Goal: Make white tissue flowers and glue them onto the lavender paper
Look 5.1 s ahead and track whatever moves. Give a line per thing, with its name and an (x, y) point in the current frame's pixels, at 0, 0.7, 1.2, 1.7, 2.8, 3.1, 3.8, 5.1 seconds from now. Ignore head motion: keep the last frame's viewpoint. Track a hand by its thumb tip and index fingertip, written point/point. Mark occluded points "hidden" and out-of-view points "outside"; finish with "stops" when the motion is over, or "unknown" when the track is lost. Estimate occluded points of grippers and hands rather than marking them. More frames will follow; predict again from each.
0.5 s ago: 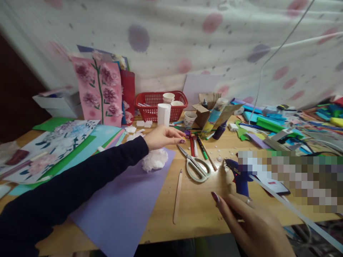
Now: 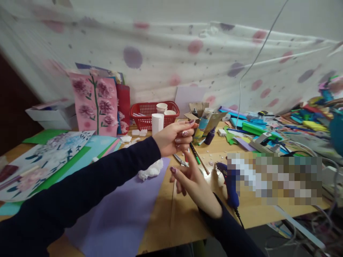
blue hot glue gun: (229, 176) (229, 176) (229, 176) (229, 176) (224, 172) (224, 174) (222, 181) (165, 175)
left hand: (195, 123)/(198, 128) (202, 160)/(196, 167) (196, 127)/(190, 129) (184, 135)/(195, 124) (172, 126)/(173, 126) (167, 115)/(167, 131) (147, 163)/(147, 156) (143, 167)/(144, 163)
right hand: (174, 168)/(178, 153) (201, 176)/(193, 168) unknown

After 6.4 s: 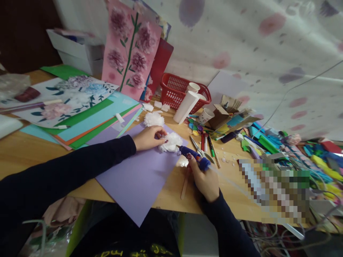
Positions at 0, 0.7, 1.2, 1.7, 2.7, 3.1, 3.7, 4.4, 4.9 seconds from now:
blue hot glue gun: (197, 158) (190, 158) (189, 160) (189, 161) (189, 161) (188, 162) (192, 161) (194, 158) (197, 158)
left hand: (167, 141)/(166, 137) (167, 141)/(166, 137) (167, 141)/(166, 137) (166, 141)/(166, 137) (167, 141)/(166, 137) (167, 141)/(165, 137) (167, 141)/(166, 137) (168, 137)/(165, 134) (164, 134)/(163, 129)
right hand: (189, 156)/(190, 170) (183, 157)/(187, 171) (181, 160)/(189, 174) (180, 160)/(189, 174) (181, 161)/(188, 174) (179, 161)/(187, 176) (184, 160)/(187, 174) (186, 158)/(189, 172) (188, 157)/(190, 170)

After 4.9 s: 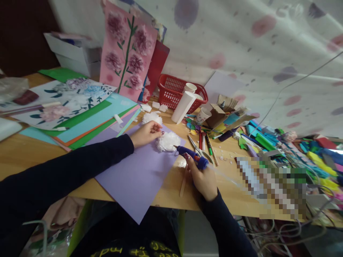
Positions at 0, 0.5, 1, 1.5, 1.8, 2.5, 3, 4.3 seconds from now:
blue hot glue gun: (195, 156) (196, 158) (195, 158) (192, 159) (190, 160) (187, 162) (184, 159) (190, 161)
right hand: (186, 156)/(189, 168) (188, 158)/(191, 170) (189, 157)/(189, 171) (184, 158)/(190, 173) (183, 159)/(191, 174) (179, 161)/(190, 176) (176, 158)/(185, 174) (182, 159)/(191, 175)

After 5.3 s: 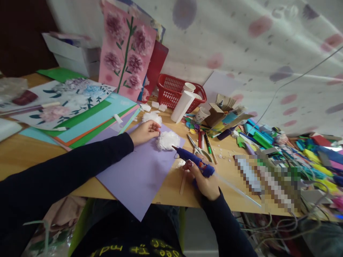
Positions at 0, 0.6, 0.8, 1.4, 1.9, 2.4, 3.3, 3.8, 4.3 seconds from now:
right hand: (188, 161)/(186, 168) (188, 158)/(189, 170) (187, 155)/(189, 165) (187, 154)/(188, 161) (187, 153)/(186, 158) (186, 156)/(189, 168) (186, 156)/(190, 167) (187, 155)/(191, 168) (185, 157)/(190, 168)

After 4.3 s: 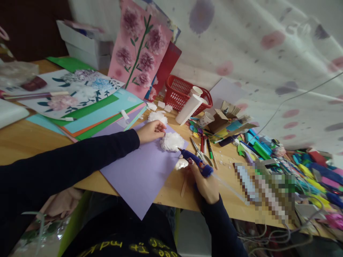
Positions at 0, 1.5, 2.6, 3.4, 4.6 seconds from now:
right hand: (190, 160)/(192, 172) (184, 164)/(193, 179) stops

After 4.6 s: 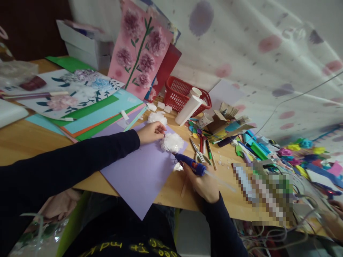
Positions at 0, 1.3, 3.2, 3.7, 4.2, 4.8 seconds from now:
blue hot glue gun: hidden (219, 174) (240, 175) stops
left hand: (163, 136)/(165, 131) (165, 137)/(164, 131) (162, 137)/(165, 132) (144, 97)/(150, 94) (125, 120)/(127, 119) (130, 118)/(128, 119)

